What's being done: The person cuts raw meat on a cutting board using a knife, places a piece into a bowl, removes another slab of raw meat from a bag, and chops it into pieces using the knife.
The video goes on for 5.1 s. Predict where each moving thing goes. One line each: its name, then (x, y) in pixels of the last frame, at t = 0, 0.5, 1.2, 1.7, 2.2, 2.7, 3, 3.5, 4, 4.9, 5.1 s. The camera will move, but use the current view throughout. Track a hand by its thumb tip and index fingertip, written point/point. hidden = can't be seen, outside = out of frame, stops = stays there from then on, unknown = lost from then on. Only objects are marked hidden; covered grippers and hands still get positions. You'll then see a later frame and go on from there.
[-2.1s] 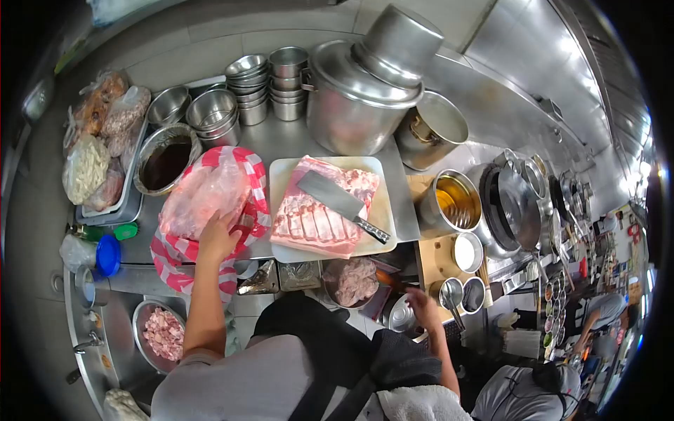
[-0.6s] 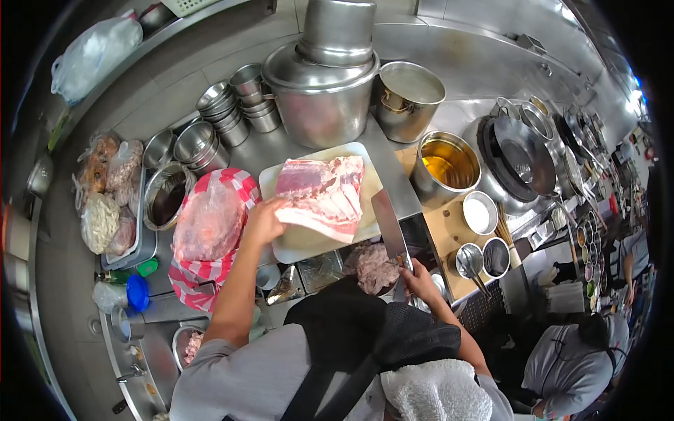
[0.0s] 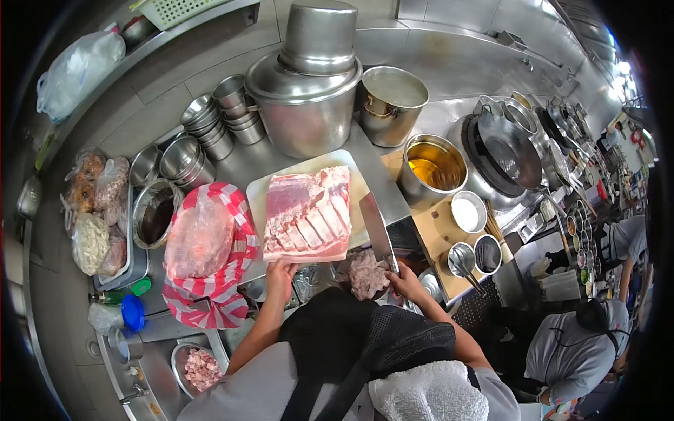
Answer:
steel cleaver: (378, 234) (381, 237) (383, 238) (381, 232) (370, 204) stops
left hand: (285, 256)/(285, 251) (288, 226)/(286, 222) (272, 220)/(273, 215) (276, 224)/(273, 219) (276, 225)/(273, 222) (277, 222)/(273, 221) (273, 224)/(268, 222) (278, 222)/(274, 217) (277, 222)/(275, 219) (287, 213)/(275, 201) (284, 211)/(274, 198)
right hand: (386, 272)/(389, 269) (388, 271)/(387, 270) (390, 271)/(390, 270) (387, 268)/(392, 261) (378, 236)/(385, 233) (377, 238)/(385, 235) (375, 239)/(382, 236) (376, 240)/(384, 235) (379, 241)/(384, 236) (379, 236)/(383, 230) (379, 235)/(383, 231)

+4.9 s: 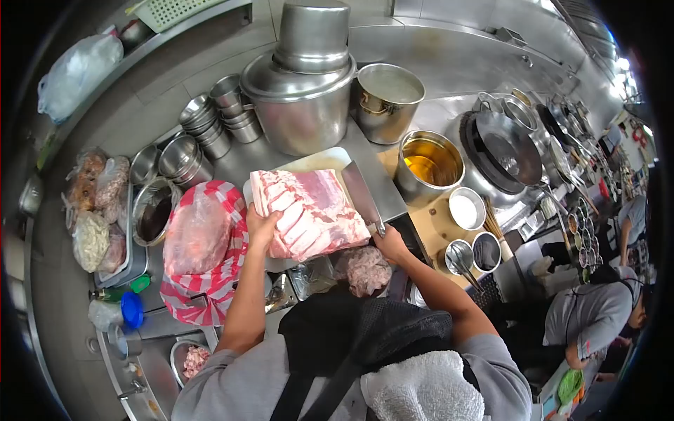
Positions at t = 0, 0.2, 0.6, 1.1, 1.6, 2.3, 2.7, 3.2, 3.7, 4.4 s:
steel cleaver: (363, 199) (363, 198) (364, 198) (364, 199) (371, 204) (366, 203) (358, 202) (355, 203) (346, 201) (326, 194)
slab of raw pork ribs: (307, 213) (306, 211) (301, 208) (295, 202) (294, 194) (304, 221) stops
left hand: (281, 209)/(270, 197) (277, 206)/(268, 194) (273, 185)/(275, 168) (325, 240)/(332, 206) (302, 184)/(302, 175) (294, 256)/(274, 240) (279, 246)/(266, 234) (278, 216)/(260, 201) (316, 203)/(304, 181) (306, 184)/(301, 170)
right hand: (374, 232)/(379, 226) (374, 231)/(378, 227) (375, 228)/(381, 223) (374, 232)/(380, 226) (378, 236)/(380, 237) (375, 236)/(379, 234) (372, 234)/(380, 232) (368, 234)/(374, 222) (362, 227)/(366, 220) (341, 218)/(330, 190)

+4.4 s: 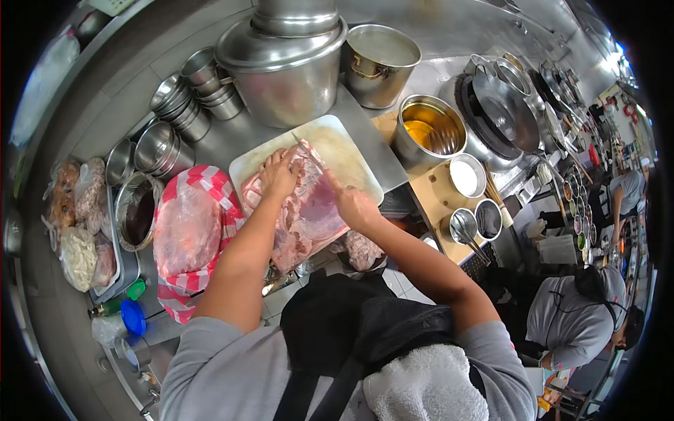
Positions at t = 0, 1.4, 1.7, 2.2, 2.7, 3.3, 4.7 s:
steel cleaver: (324, 171) (293, 138) (301, 144) (301, 149) (300, 147) (301, 148) (318, 171)
left hand: (300, 160)/(293, 145) (298, 155)/(291, 143) (299, 155)/(291, 143) (298, 156)/(290, 144) (296, 151)/(289, 141) (294, 152)/(287, 141) (331, 216)/(320, 186)
right hand: (344, 196)/(329, 166) (320, 164)/(304, 139) (330, 174)/(311, 147) (328, 172)/(311, 147) (325, 173)/(311, 146) (323, 172)/(313, 148) (342, 198)/(331, 169)

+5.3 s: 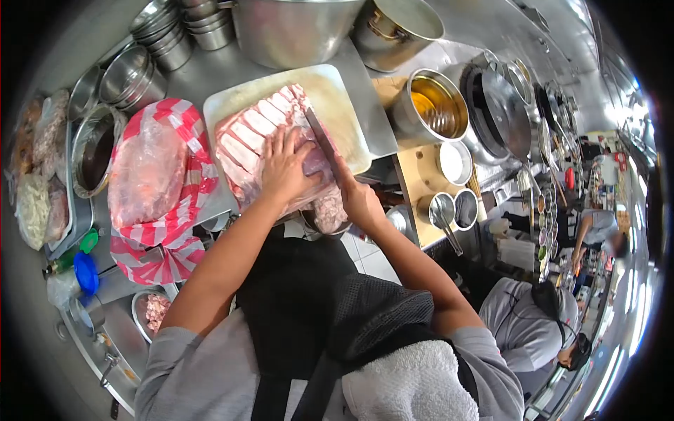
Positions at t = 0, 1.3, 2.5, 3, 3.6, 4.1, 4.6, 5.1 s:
steel cleaver: (322, 140) (327, 121) (291, 77) (287, 79) (291, 79) (293, 79) (294, 88) (318, 123)
slab of raw pork ribs: (274, 149) (274, 149) (274, 149) (273, 148) (280, 154) (283, 155) (280, 160) (279, 163)
left hand: (319, 174)/(313, 142) (289, 109)/(279, 88) (285, 93)/(276, 85) (284, 93)/(279, 85) (293, 97)/(281, 88) (292, 105)/(286, 92) (291, 109)/(283, 93) (288, 106)/(280, 90)
right hand: (347, 186)/(342, 150) (347, 146)/(347, 114) (316, 122)/(304, 86) (312, 124)/(299, 90) (314, 121)/(304, 85) (315, 122)/(306, 85) (315, 131)/(305, 96) (343, 170)/(336, 130)

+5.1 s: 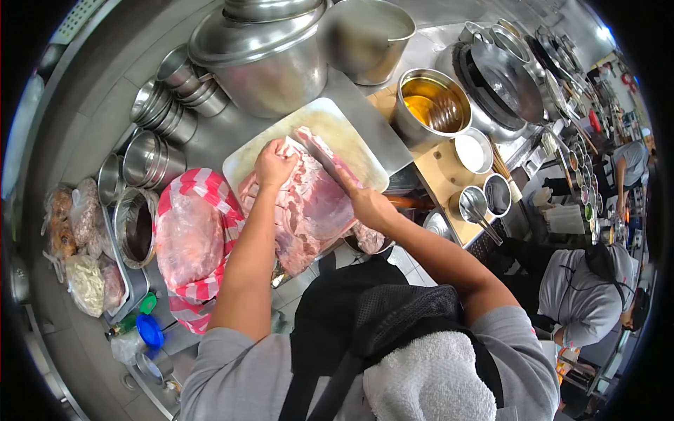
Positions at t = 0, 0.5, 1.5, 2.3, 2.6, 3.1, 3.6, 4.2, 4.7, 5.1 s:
steel cleaver: (323, 161) (297, 140) (301, 145) (359, 194) (360, 198) (314, 161) (346, 177) (392, 196) (394, 192) (396, 188)
slab of raw pork ribs: (300, 206) (297, 208) (297, 210) (289, 198) (288, 198) (281, 196) (282, 198) (274, 204) (272, 201) (265, 187)
left hand: (294, 151)/(282, 139) (293, 165)/(279, 151) (287, 174)/(273, 159) (320, 232)/(326, 206) (314, 234)/(324, 214) (314, 233)/(322, 215) (309, 232)/(313, 217) (261, 244)/(241, 229) (270, 238)/(255, 229) (232, 196)/(217, 182)
right hand: (359, 197)/(341, 162) (326, 170)/(310, 139) (332, 175)/(312, 146) (386, 228)/(379, 195) (382, 232)/(377, 199) (344, 203)/(331, 164) (369, 201)/(361, 171) (405, 220)/(411, 187) (408, 219)/(415, 186) (411, 217)/(416, 184)

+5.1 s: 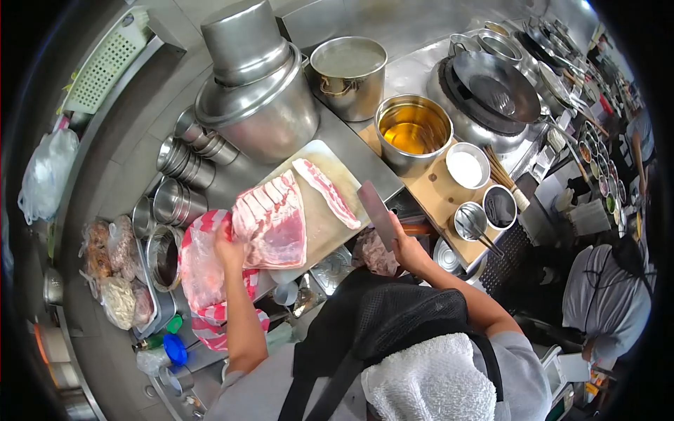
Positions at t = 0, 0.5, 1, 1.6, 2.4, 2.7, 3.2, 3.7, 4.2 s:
steel cleaver: (377, 215) (385, 211) (389, 210) (380, 215) (345, 172) (327, 171) (351, 200) (326, 178) (323, 176)
strip of raw pork: (326, 193) (336, 184) (322, 203) (317, 207) (316, 222) (313, 224) (311, 225) (314, 227) (315, 229)
left hand: (239, 231)/(225, 219) (351, 201)/(340, 186) (308, 244)/(304, 227) (331, 194)/(315, 178) (338, 209)/(331, 195) (340, 209)/(331, 196) (338, 204)/(330, 195) (343, 213)/(335, 198) (337, 219)/(326, 204)
right hand: (395, 240)/(395, 208) (407, 233)/(401, 201) (409, 233)/(405, 200) (404, 242)/(397, 209) (365, 194)/(367, 181) (347, 193)/(350, 184) (374, 224)/(380, 217) (346, 194)/(348, 187) (342, 185)/(345, 178)

